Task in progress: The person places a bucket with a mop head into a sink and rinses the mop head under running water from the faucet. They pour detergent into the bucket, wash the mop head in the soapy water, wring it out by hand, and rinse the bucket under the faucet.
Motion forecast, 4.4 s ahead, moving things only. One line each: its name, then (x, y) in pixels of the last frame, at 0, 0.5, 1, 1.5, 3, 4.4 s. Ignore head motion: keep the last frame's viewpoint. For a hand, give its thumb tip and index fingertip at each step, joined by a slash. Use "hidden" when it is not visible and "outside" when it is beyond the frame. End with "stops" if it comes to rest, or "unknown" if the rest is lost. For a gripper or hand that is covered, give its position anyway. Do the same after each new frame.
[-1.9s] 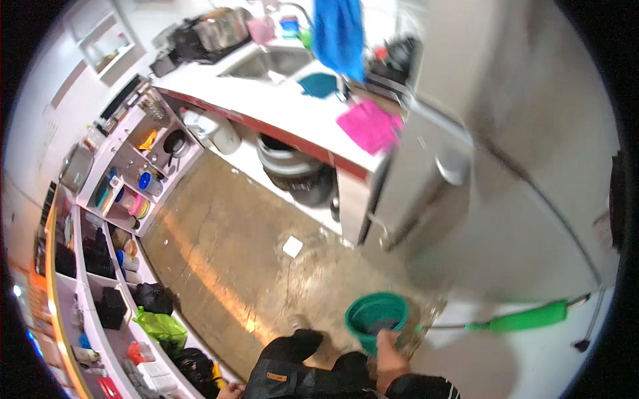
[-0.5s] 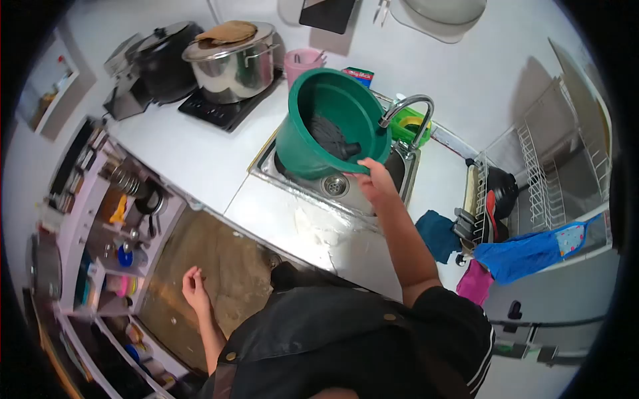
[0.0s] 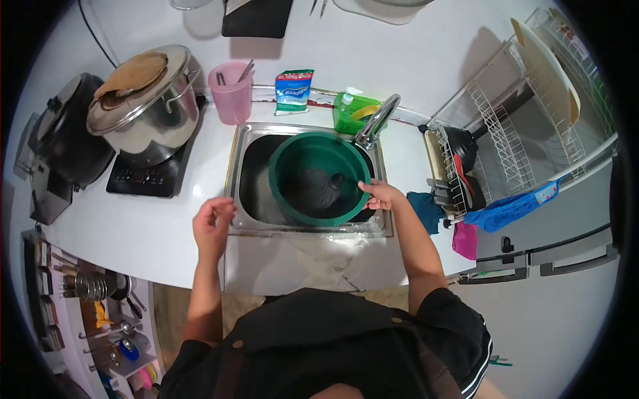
dark gray mop head: (313, 192) (322, 187) (325, 195) (325, 188) (311, 167) (312, 174)
left hand: (230, 207)/(230, 200) (288, 196)/(289, 190) (327, 156)/(333, 165) (342, 196)/(341, 178) (312, 167)/(328, 167) (314, 168)/(314, 172)
right hand: (359, 183)/(361, 182) (353, 142)/(348, 151) (324, 154)/(317, 157) (336, 173)/(333, 168) (304, 162)/(309, 162) (320, 166)/(325, 168)

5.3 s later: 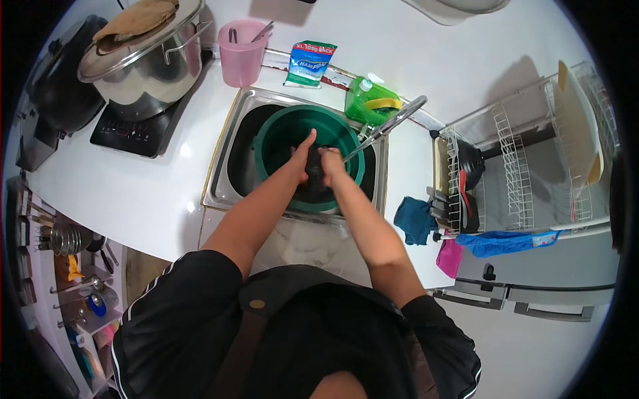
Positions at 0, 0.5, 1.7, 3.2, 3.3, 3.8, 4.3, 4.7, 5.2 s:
dark gray mop head: (315, 168) (315, 164) (314, 154) (311, 162) (327, 176) (323, 178) (325, 177) (325, 163) (320, 181)
left hand: (310, 131)/(325, 148) (316, 152)/(321, 161) (308, 125)/(315, 146) (327, 152)/(335, 158) (326, 153)/(334, 160) (325, 140)/(342, 154) (329, 153)/(336, 157) (307, 133)/(324, 141) (326, 158)/(331, 158)
right hand: (320, 147)/(320, 150) (327, 139)/(311, 148) (326, 139)/(314, 137) (316, 151)/(322, 149) (325, 147)/(329, 147) (312, 161)/(318, 163) (323, 149)/(325, 143) (330, 148)/(338, 148) (320, 145)/(322, 144)

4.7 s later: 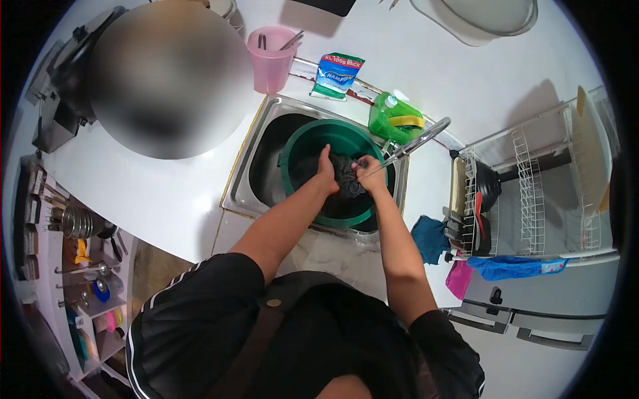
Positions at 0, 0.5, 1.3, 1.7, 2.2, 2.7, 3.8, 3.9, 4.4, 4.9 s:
dark gray mop head: (345, 177) (339, 193) (344, 173) (332, 163) (345, 182) (347, 161) (337, 181) (343, 185) (347, 169) (342, 178)
left hand: (330, 146)/(347, 155) (347, 171)/(352, 172) (336, 143)/(341, 157) (341, 154)/(352, 158) (339, 159)/(347, 166) (319, 149)/(331, 162) (332, 148)/(332, 155) (324, 139)/(334, 145) (329, 148)/(337, 165) (331, 140)/(340, 152)
right hand: (352, 162)/(359, 162) (342, 158)/(344, 157) (356, 156)/(357, 152) (327, 167)/(339, 157) (339, 154)/(340, 160) (358, 139)/(360, 135) (331, 170)/(331, 146) (333, 160)/(334, 140) (363, 139)/(363, 145) (349, 157)/(353, 156)

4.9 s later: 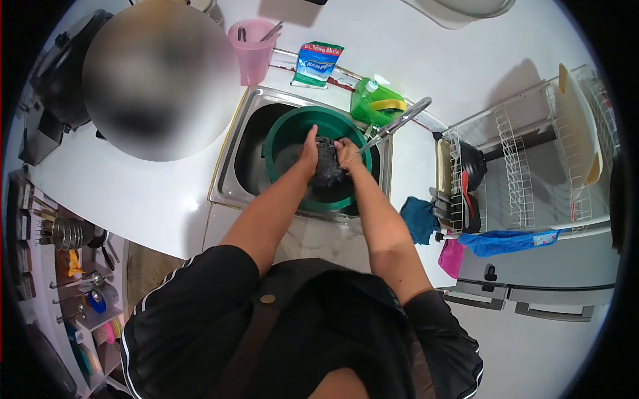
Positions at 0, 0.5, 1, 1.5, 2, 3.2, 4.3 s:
dark gray mop head: (327, 164) (324, 163) (331, 170) (329, 168) (329, 165) (329, 167) (322, 145)
left hand: (314, 127)/(323, 138) (311, 125)/(318, 136) (322, 146)/(321, 156) (316, 142)/(321, 147) (317, 139)/(324, 142) (325, 139)/(335, 147) (314, 134)/(333, 139)
right hand: (332, 143)/(337, 142) (328, 176)/(338, 153) (342, 137)/(334, 146) (343, 140)/(335, 144) (344, 136)/(336, 139) (336, 140)/(333, 144) (305, 160)/(311, 142)

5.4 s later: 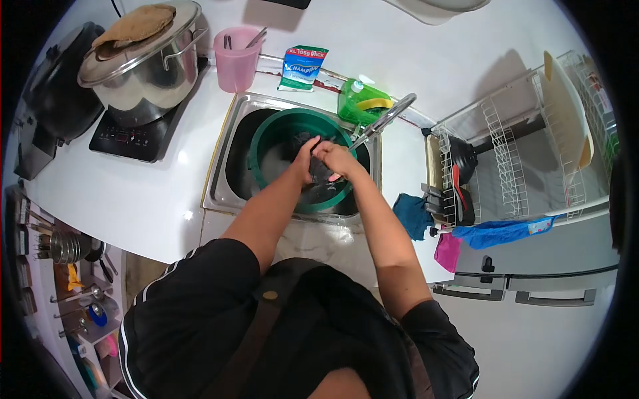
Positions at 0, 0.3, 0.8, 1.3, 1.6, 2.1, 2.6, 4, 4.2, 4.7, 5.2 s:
dark gray mop head: (316, 165) (318, 168) (314, 157) (311, 143) (315, 146) (310, 155) (314, 160) (323, 163) (320, 163) (323, 164) (320, 159)
left hand: (320, 144)/(329, 151) (319, 173)/(309, 168) (296, 168)/(311, 151) (299, 129)/(315, 133) (308, 135)/(315, 140) (311, 150)/(323, 146) (307, 127)/(323, 137) (320, 168)/(318, 149) (317, 162)/(316, 143) (314, 141)/(325, 145) (308, 141)/(318, 142)
right hand: (322, 147)/(322, 149) (331, 148)/(325, 146) (326, 165)/(326, 133) (296, 157)/(325, 138) (308, 142)/(325, 139) (295, 159)/(323, 137) (322, 132)/(319, 131) (332, 145)/(324, 143) (336, 139)/(331, 140) (334, 148)/(330, 147) (330, 155)/(341, 145)

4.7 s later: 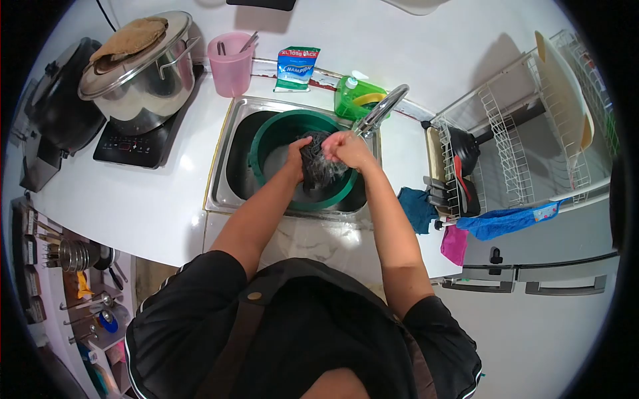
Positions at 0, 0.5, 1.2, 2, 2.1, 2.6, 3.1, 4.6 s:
dark gray mop head: (321, 162) (318, 157) (315, 161) (307, 165) (309, 164) (303, 165) (308, 158) (312, 178)
left hand: (310, 139)/(322, 142) (305, 140)/(315, 140) (305, 135)/(313, 142) (325, 137)/(316, 128) (336, 136)/(332, 125) (293, 130)/(289, 131) (302, 154)/(296, 135) (324, 165)/(315, 151)
right hand: (330, 145)/(327, 144) (327, 152)/(338, 141) (332, 155)/(332, 142) (323, 157)/(326, 152) (322, 158)/(318, 154) (313, 157)/(299, 154) (318, 145)/(303, 142) (330, 142)/(323, 141)

